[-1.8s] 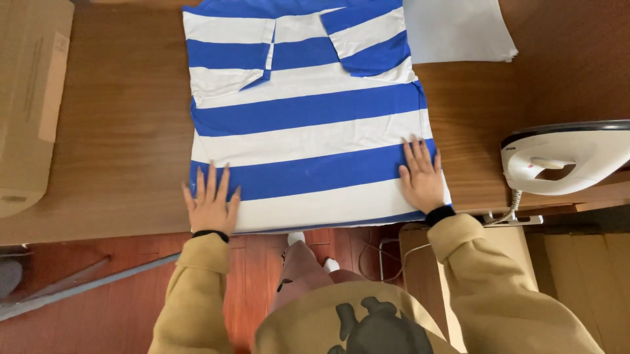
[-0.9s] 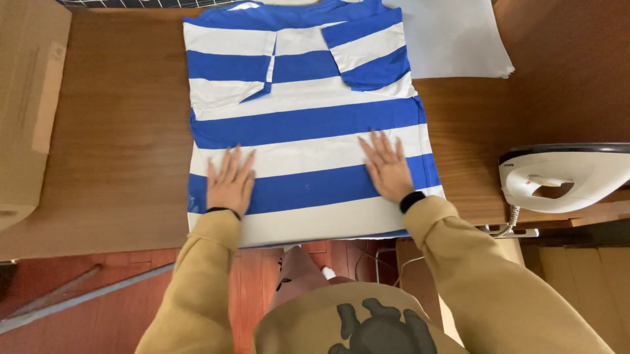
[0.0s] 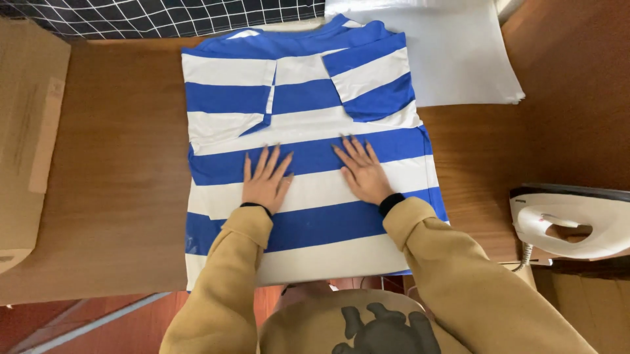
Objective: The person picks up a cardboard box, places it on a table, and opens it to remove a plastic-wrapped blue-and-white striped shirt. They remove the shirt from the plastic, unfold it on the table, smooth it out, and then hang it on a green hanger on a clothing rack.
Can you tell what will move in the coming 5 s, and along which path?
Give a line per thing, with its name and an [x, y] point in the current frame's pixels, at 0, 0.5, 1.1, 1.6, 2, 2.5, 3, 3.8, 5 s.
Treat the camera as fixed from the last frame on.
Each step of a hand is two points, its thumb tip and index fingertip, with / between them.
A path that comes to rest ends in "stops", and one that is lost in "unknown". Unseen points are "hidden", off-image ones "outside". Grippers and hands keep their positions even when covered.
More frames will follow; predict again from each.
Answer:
blue-and-white striped shirt: [308, 155] [312, 158] [306, 151] [307, 133] [304, 129] [303, 123] [303, 123] [280, 120] [273, 124]
left hand: [291, 178]/[293, 153] [244, 169]/[235, 146] [240, 177]/[228, 154] [241, 178]/[229, 153] [238, 179]/[225, 154] [282, 145]/[276, 129] [290, 110]/[266, 94] [97, 121]/[57, 76] [138, 96]/[124, 80]
right hand: [341, 167]/[333, 146] [401, 146]/[397, 126] [396, 149]/[392, 130] [398, 149]/[395, 129] [395, 153]/[392, 131] [339, 112]/[337, 92] [329, 117]/[330, 94] [326, 111]/[324, 90] [328, 109]/[323, 90]

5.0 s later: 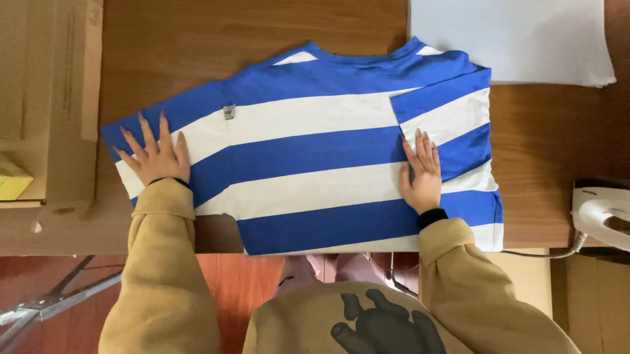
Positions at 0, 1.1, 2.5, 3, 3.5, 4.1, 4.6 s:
blue-and-white striped shirt: [330, 155] [360, 153] stops
left hand: [182, 135]/[162, 112] [238, 137]/[224, 113] [237, 136]/[223, 113] [238, 137]/[224, 115] [237, 135]/[224, 113] [239, 140]/[226, 118] [231, 136]/[219, 113]
right hand: [405, 160]/[404, 139] [548, 136]/[555, 120] [615, 125]/[607, 112] [604, 113]/[601, 98] [576, 124]/[587, 113] [614, 122]/outside [497, 126]/[511, 103]

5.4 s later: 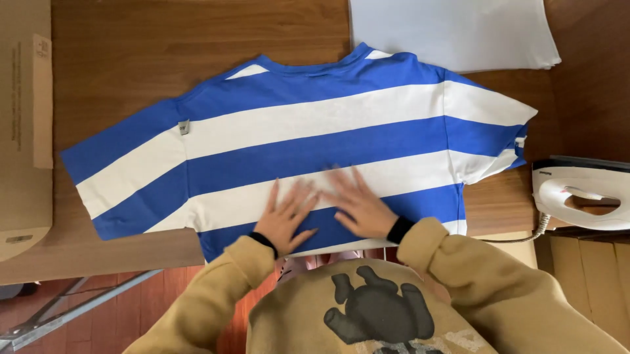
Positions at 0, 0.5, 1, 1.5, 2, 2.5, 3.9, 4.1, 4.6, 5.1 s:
blue-and-white striped shirt: [315, 155] [315, 155] [315, 155] [315, 155] [315, 155] [326, 150] [383, 261] [387, 348] outside outside
left hand: [319, 232]/[321, 194] [239, 168]/[225, 139] [314, 162]/[319, 135] [287, 106]/[284, 78] [254, 100]/[256, 74] [265, 72]/[230, 49] outside outside outside outside
right hand: [332, 214]/[313, 192] [409, 133]/[406, 108] [326, 157]/[315, 130] [336, 97]/[343, 63] [386, 80]/[386, 50] [365, 52]/[380, 24] [457, 82]/[407, 72] [439, 168]/[369, 139] outside outside

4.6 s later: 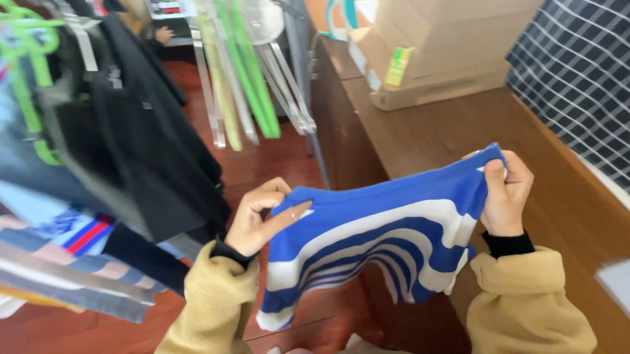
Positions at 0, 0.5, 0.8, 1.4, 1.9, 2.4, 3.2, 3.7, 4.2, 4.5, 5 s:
blue-and-white striped shirt: [379, 236] [260, 256] [261, 261] [251, 270] [182, 294] [204, 268] [206, 269] [262, 262] [289, 248] [261, 265] [252, 279]
pale green plastic hanger: [222, 84] [222, 84] [222, 84] [222, 84] [222, 84] [214, 72] [238, 95] [360, 129] [476, 200] [477, 224] [410, 208]
left hand: [303, 209]/[293, 224] [170, 271]/[147, 255] [163, 281]/[151, 287] [126, 228]/[172, 228] [164, 221]/[156, 230] [158, 201]/[153, 214] [205, 190]/[199, 196] [273, 183]/[281, 189] [286, 169]/[290, 174] [277, 203]/[268, 212] [283, 207]/[255, 212]
right hand: [496, 164]/[475, 165] [341, 167]/[337, 173] [319, 173]/[321, 182] [327, 231]/[350, 231] [211, 118]/[216, 105] [213, 99]/[226, 102] [264, 133]/[271, 136] [441, 210]/[428, 221] [629, 331]/[546, 282] [615, 314]/[546, 299] [509, 264]/[465, 261]

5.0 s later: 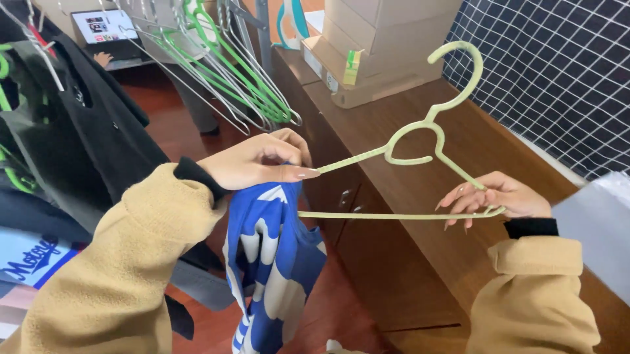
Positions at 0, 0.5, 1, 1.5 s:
blue-and-white striped shirt: [271, 261] [276, 243] [178, 188] [229, 243]
pale green plastic hanger: [399, 172] [348, 174] [293, 173] [303, 206]
left hand: [305, 176]/[279, 185] [319, 165]/[298, 171] [298, 129]/[276, 135] [312, 167]/[299, 170]
right hand: [484, 195]/[449, 205] [418, 195]/[395, 200] [382, 195]/[356, 193] [350, 160]/[334, 175]

